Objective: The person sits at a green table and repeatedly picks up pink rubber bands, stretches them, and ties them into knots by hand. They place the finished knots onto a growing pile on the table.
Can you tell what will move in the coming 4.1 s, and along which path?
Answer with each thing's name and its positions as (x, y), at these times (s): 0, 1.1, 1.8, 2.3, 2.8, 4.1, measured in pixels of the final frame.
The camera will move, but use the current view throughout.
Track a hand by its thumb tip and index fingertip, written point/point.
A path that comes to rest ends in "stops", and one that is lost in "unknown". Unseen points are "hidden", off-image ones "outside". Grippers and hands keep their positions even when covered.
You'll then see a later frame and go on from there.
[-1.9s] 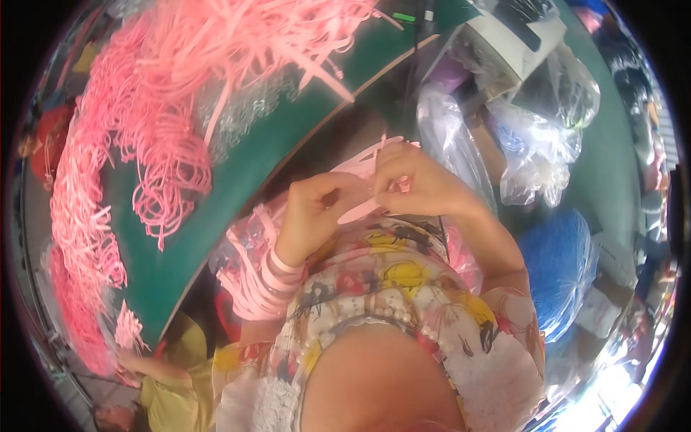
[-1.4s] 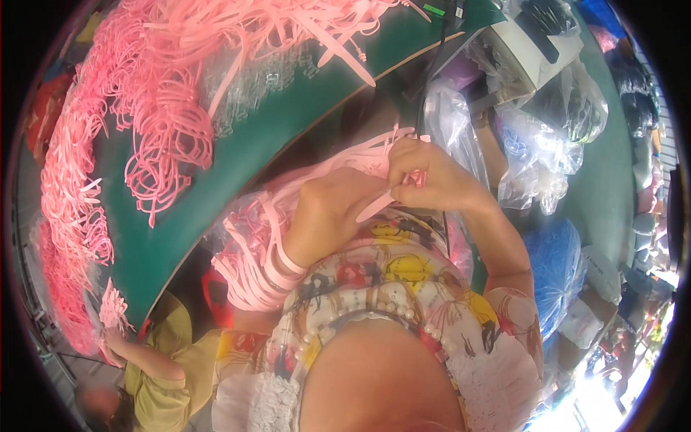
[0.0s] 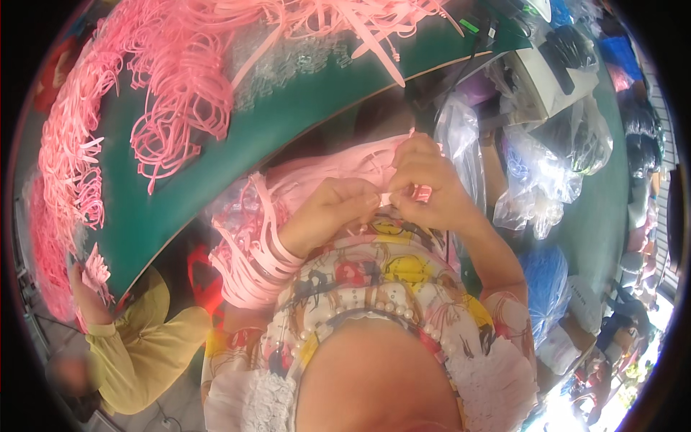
bundle of pink looped straps: (250, 251) (249, 253) (246, 255) (243, 265) (243, 273) (222, 292)
light pink flat strap: (385, 199) (374, 181) (372, 205) (348, 178) (270, 205) hidden
left hand: (375, 200)/(385, 205) (365, 185)/(365, 186) (360, 204)/(369, 209) (340, 194)/(344, 185) (304, 179)/(318, 166) (176, 186)/(164, 177)
right hand: (397, 195)/(401, 193) (382, 185)/(381, 175) (382, 208)/(377, 200) (360, 176)/(356, 158) (279, 248)/(271, 242) (181, 91)/(179, 86)

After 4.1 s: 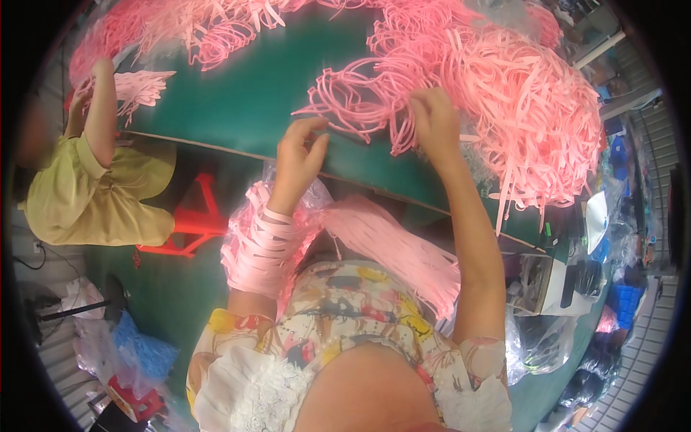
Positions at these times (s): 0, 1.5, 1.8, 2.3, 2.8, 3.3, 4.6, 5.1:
bundle of pink looped straps: (262, 240) (344, 259) (342, 257) (335, 255) (322, 253) (319, 253) (317, 258) (317, 259)
dark pink cord loop: (416, 108) (414, 287) (417, 286) (428, 288) (415, 280) (418, 277) (386, 270) (382, 271)
light pink flat strap: hidden hidden hidden (452, 294) (433, 275) (438, 272) (416, 259) (415, 260)
left hand: (327, 137)/(327, 121) (414, 282)/(416, 283) (420, 278)/(421, 279) (432, 278)/(431, 278) (419, 264)/(423, 268) (424, 261)/(425, 262) (402, 256)/(394, 264) (400, 259)/(389, 265)
right hand: (411, 100)/(413, 96) (434, 289)/(439, 283) (439, 288)/(443, 286) (459, 298)/(452, 291) (436, 275)/(431, 282) (432, 265)/(434, 261) (433, 259)/(426, 252) (436, 257)/(428, 251)

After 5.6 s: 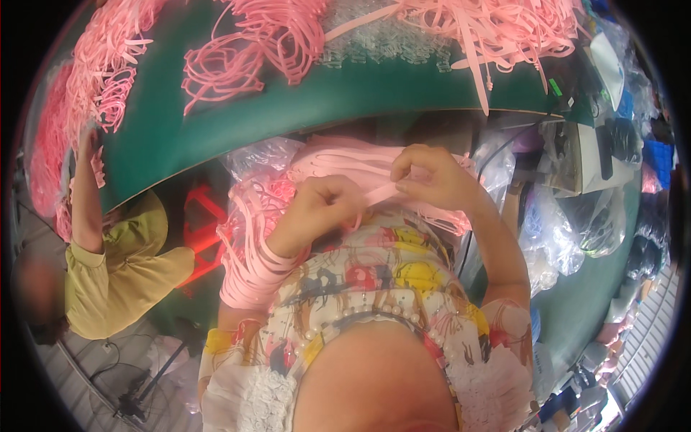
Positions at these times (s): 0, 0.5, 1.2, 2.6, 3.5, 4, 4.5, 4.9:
light pink flat strap: (380, 193) (398, 207) (395, 207) (382, 196) (367, 176) (367, 186) (371, 194) (356, 187)
clear plastic buckle: hidden hidden (379, 98) (376, 186) (369, 174) (367, 184) (370, 192) (356, 185)
left hand: (361, 206)/(360, 213) (374, 218)/(381, 218) (371, 218)/(375, 220) (372, 196)/(378, 182) (365, 180)/(367, 171) (352, 189)/(353, 182) (362, 201)/(362, 195) (346, 185)/(357, 195)
right hand: (399, 189)/(396, 179) (367, 69)/(364, 62) (382, 100)/(379, 85) (387, 182)/(384, 183) (378, 176)/(377, 171) (378, 187)/(381, 185) (371, 184)/(374, 196) (363, 184)/(365, 181)

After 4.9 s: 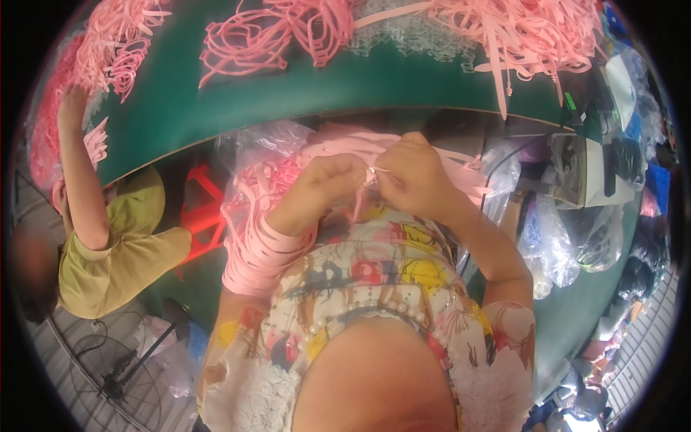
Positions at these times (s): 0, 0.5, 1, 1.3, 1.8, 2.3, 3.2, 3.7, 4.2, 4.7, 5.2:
bundle of pink looped straps: (261, 238) (261, 240) (272, 228) (274, 224) stops
dark pink cord loop: (357, 205) (402, 184) (461, 158) (531, 195) (397, 174) (437, 170) (416, 187) (441, 182) (456, 196) (458, 192) hidden
light pink flat strap: (371, 176) (372, 163) (404, 176) (408, 171) (352, 137) (401, 154) (398, 156) (405, 163) (417, 185) (423, 193) (420, 193)
left hand: (362, 172)/(372, 184) (376, 172)/(370, 156) (355, 140)/(379, 137) (328, 132)/(334, 126) (358, 135)/(378, 143) (397, 158)/(407, 150) (398, 161)/(402, 150) (381, 149)/(394, 158) (391, 181)/(383, 197) (405, 192)/(396, 195) (401, 162)/(397, 184)
right hand: (379, 174)/(381, 171) (386, 182)/(388, 175) (533, 196)/(512, 184) (578, 230)/(572, 219) (445, 208)/(442, 186) (430, 186)/(449, 144) (413, 195)/(428, 143) (429, 191)/(430, 164) (443, 205)/(438, 180) (443, 198)/(438, 194) (447, 199)/(447, 200)

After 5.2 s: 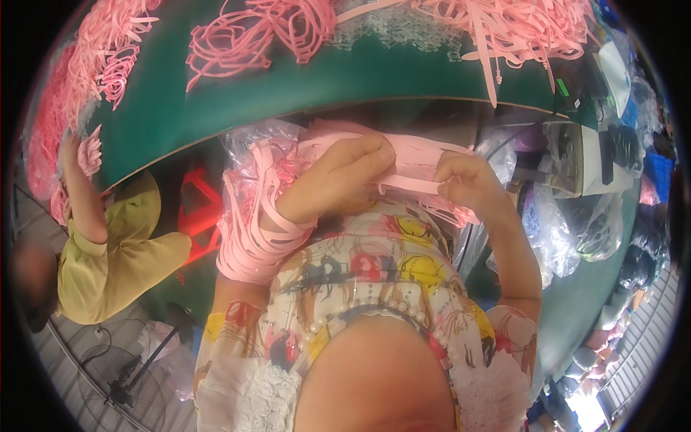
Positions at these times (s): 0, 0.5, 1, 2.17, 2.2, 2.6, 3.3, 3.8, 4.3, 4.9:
bundle of pink looped straps: (259, 220) (262, 214) (276, 194) (274, 213) (274, 213) (273, 213) (274, 213) (269, 215) (268, 221) (264, 220)
dark pink cord loop: hidden hidden hidden (448, 197) (448, 197) (446, 199) (442, 186) (441, 186) (440, 202) (432, 196)
light pink flat strap: (410, 185) (405, 184) (390, 180) (401, 197) (401, 197) (409, 197) (411, 199) (411, 203) (396, 207) (408, 187)
clear plastic buckle: hidden hidden hidden (417, 181) (417, 181) (412, 190) (416, 192) (414, 201) (412, 196) (404, 186)
left hand: (388, 155)/(385, 177) (394, 148)/(390, 147) (348, 64)/(347, 53) (410, 183)/(416, 181) (411, 183)/(416, 182) (402, 186)/(411, 180) (404, 191)/(410, 185) (410, 204)/(408, 202) (405, 195)/(410, 211) (396, 184)/(402, 189)
right hand: (438, 190)/(439, 191) (428, 198)/(431, 196) (415, 201)/(417, 198) (426, 198)/(431, 196) (426, 197)/(431, 195) (425, 197)/(431, 196) (426, 194)/(425, 195) (422, 199)/(422, 199) (418, 199)/(425, 197) (403, 198)/(407, 178)

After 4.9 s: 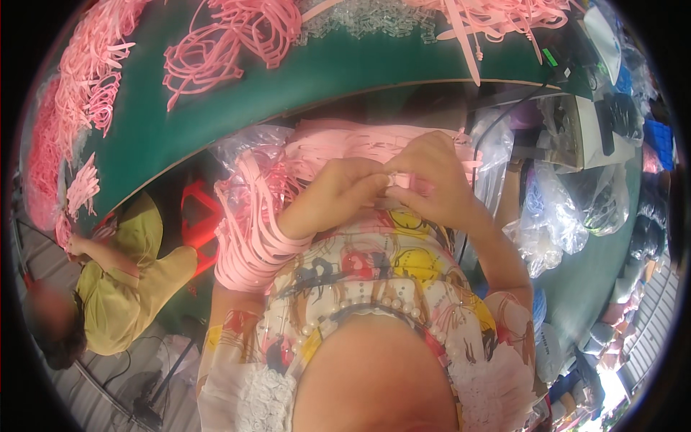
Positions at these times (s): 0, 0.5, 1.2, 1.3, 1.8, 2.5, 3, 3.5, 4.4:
bundle of pink looped straps: (254, 229) (254, 230) (253, 233) (250, 233) (242, 243) (240, 223) (243, 230) (227, 254) hidden
light pink flat strap: (395, 179) (395, 174) (382, 181) (376, 179) (342, 157) (244, 193) hidden hidden hidden
clear plastic buckle: (391, 178) (391, 174) (384, 178) (384, 178) (353, 152) hidden hidden hidden hidden
dark pink cord loop: hidden hidden hidden hidden hidden hidden (202, 28) (186, 14) (366, 127)
left hand: (382, 178)/(390, 182) (386, 178)/(388, 178) (373, 183)/(381, 185) (373, 187)/(377, 186) (337, 166)/(348, 161) (370, 145)/(382, 142) (387, 199)/(398, 188) (253, 114)/(248, 92) (371, 110)/(380, 107)
right hand: (391, 191)/(393, 170) (398, 186)/(396, 169) (396, 186)/(393, 176) (392, 179)/(388, 168) (361, 146)/(360, 124) (244, 243)/(256, 240) (209, 38)/(204, 29) (201, 11)/(199, 4) (412, 146)/(415, 136)

